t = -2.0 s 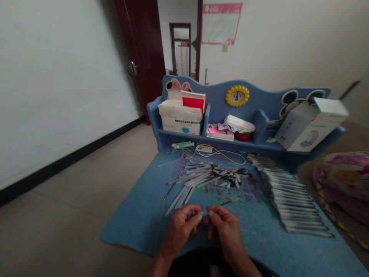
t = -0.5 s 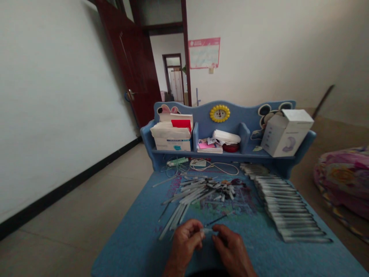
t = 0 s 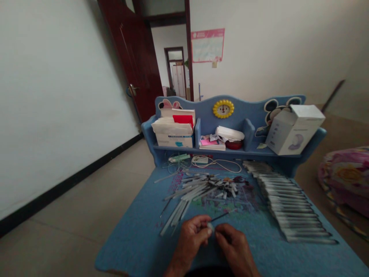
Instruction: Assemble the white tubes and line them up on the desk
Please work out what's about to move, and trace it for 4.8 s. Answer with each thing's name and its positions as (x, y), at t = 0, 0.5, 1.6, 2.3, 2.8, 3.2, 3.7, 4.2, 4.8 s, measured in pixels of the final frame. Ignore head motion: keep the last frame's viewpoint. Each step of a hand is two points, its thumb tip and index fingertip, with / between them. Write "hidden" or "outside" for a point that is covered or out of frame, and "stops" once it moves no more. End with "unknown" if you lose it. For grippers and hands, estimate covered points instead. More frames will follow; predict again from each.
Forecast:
short translucent pen tip: (210, 228) (212, 229) (220, 227) (224, 224) (196, 222) (200, 228) (201, 222) (201, 217) (201, 217)
thin black ink refill: (221, 216) (221, 216) (221, 216) (221, 216) (221, 216) (221, 216) (222, 217) (224, 219) (233, 218)
left hand: (211, 231)/(212, 222) (213, 227)/(214, 226) (225, 203)/(228, 204) (226, 224)/(226, 223) (190, 223)/(190, 224) (194, 225)/(196, 228) (200, 215)/(198, 220) (178, 195)/(180, 195) (181, 191)/(180, 191)
right hand: (215, 234)/(211, 239) (216, 233)/(214, 239) (224, 230)/(224, 235) (224, 226)/(222, 230) (223, 218)/(220, 215) (227, 219)/(225, 222) (232, 219)/(230, 221) (235, 224)/(230, 223) (239, 228)/(224, 216)

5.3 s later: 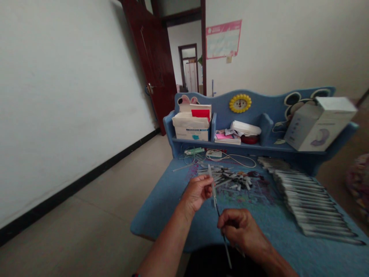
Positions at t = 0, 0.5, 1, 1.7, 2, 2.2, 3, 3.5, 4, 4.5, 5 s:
translucent white pen barrel: (212, 183) (211, 185) (218, 199) (233, 213) (243, 209) (234, 219) (201, 200) (200, 200) (198, 203) (196, 208) (194, 205)
short translucent pen tip: (215, 201) (215, 201) (215, 201) (215, 201) (215, 201) (215, 201) (215, 201) (215, 201) (215, 201) (217, 208) (220, 217)
thin black ink refill: (223, 231) (222, 231) (228, 217) hidden hidden hidden hidden hidden hidden hidden hidden
left hand: (214, 180)/(212, 180) (214, 182)/(211, 182) (217, 192)/(216, 194) (231, 202)/(230, 205) (229, 208)/(230, 210) (233, 223)/(234, 209) (204, 197)/(205, 194) (204, 202)/(206, 200) (202, 202)/(204, 202) (201, 206)/(203, 206) (200, 205)/(202, 205)
right hand: (224, 232)/(219, 232) (224, 231)/(219, 231) (233, 209)/(231, 206) (238, 222)/(232, 216) (246, 219)/(244, 214) (235, 220)/(234, 221) (241, 199)/(238, 200) (240, 194)/(238, 197) (221, 199)/(221, 201) (220, 204)/(218, 205) (221, 215)/(224, 214)

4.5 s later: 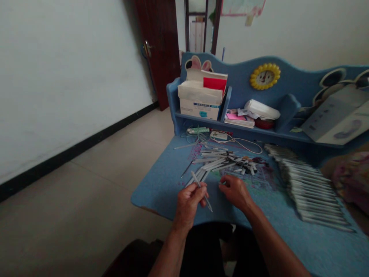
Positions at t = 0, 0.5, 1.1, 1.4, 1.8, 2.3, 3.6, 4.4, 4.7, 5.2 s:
translucent white pen barrel: (200, 189) (199, 186) (200, 187) (201, 189) (204, 190) (205, 184) (219, 191) (232, 200) stops
short translucent pen tip: (220, 188) (224, 199) (224, 200) (224, 205) (222, 206) (221, 202) hidden hidden hidden hidden
left hand: (206, 187)/(206, 186) (206, 186)/(206, 186) (206, 188)/(207, 188) (209, 190)/(210, 191) (214, 193)/(213, 193) (214, 189)/(215, 190) (224, 199)/(222, 208) (231, 210)/(231, 216) (232, 211)/(231, 219) (232, 211)/(230, 221)
right hand: (222, 185)/(220, 185) (228, 198)/(229, 196) (226, 205)/(226, 202) (224, 208)/(224, 207) (226, 209)/(226, 211) (224, 206)/(224, 209) (246, 173)/(243, 173) (243, 191)/(243, 187) (244, 190)/(245, 186) (243, 194)/(244, 191)

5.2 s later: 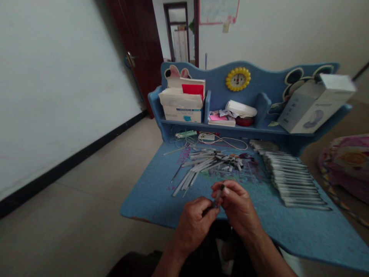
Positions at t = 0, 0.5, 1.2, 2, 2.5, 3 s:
translucent white pen barrel: (216, 200) (220, 204) (221, 205) (223, 214) (220, 208) (220, 203)
small black end plug: (223, 187) (227, 190) (229, 192) (228, 197) (228, 200) (228, 195)
left hand: (217, 209)/(215, 219) (220, 213)/(220, 220) (220, 214)/(220, 223) (218, 222)/(215, 233) (217, 217)/(212, 228) (217, 212)/(212, 222)
right hand: (223, 191)/(224, 188) (228, 194)/(230, 193) (229, 195)/(231, 196) (229, 205)/(237, 217) (228, 198)/(236, 210) (230, 194)/(228, 196)

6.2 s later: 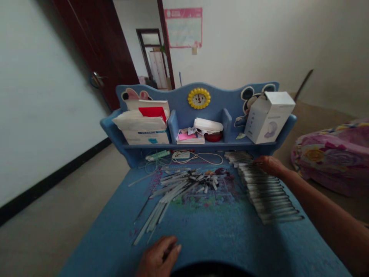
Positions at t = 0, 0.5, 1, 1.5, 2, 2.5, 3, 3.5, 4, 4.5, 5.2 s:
translucent white pen barrel: hidden hidden hidden hidden hidden (134, 198) (139, 203) (153, 229) (182, 228) (187, 229) (182, 242)
thin black ink refill: (142, 209) (142, 209) (142, 209) (142, 209) (142, 209) (148, 213) (155, 218) (165, 224) (203, 210) (201, 214) (181, 239)
left hand: (179, 245)/(183, 245) (168, 217)/(172, 216) (171, 199)/(175, 199) (175, 199)/(179, 200) (171, 203)/(175, 200) (130, 210)/(133, 210) (131, 214)/(135, 211) (158, 236)/(155, 232) (180, 246)/(178, 244) (181, 250)/(181, 248) (183, 259)/(184, 255)
right hand: (260, 165)/(254, 164) (239, 189)/(235, 188) (212, 242)/(208, 247) (214, 245)/(209, 249) (213, 243)/(210, 248) (205, 238)/(201, 240) (197, 241)/(193, 244) (177, 222)/(177, 222) (212, 196)/(213, 202) (212, 196)/(212, 200) (186, 235)/(185, 228)

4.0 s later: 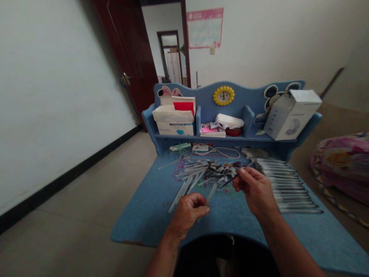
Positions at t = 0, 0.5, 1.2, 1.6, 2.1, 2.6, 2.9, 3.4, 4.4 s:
translucent white pen barrel: (210, 197) (214, 198) (211, 207) (206, 203) (200, 198) (196, 196) (190, 194) (184, 192) (188, 201)
thin black ink refill: (234, 178) (232, 180) (215, 199) hidden hidden hidden hidden hidden hidden
left hand: (209, 209)/(207, 208) (211, 212)/(210, 211) (211, 219)/(212, 217) (206, 215)/(209, 211) (200, 213)/(202, 206) (199, 207)/(200, 202) (195, 202)/(196, 197) (194, 199)/(193, 193) (198, 209)/(198, 209)
right hand: (239, 171)/(239, 177) (239, 170)/(237, 175) (216, 200)/(213, 197) (224, 188)/(222, 185) (224, 180)/(221, 182) (224, 183)/(222, 184) (218, 189)/(216, 190) (204, 218)/(205, 216) (206, 219)/(203, 220)

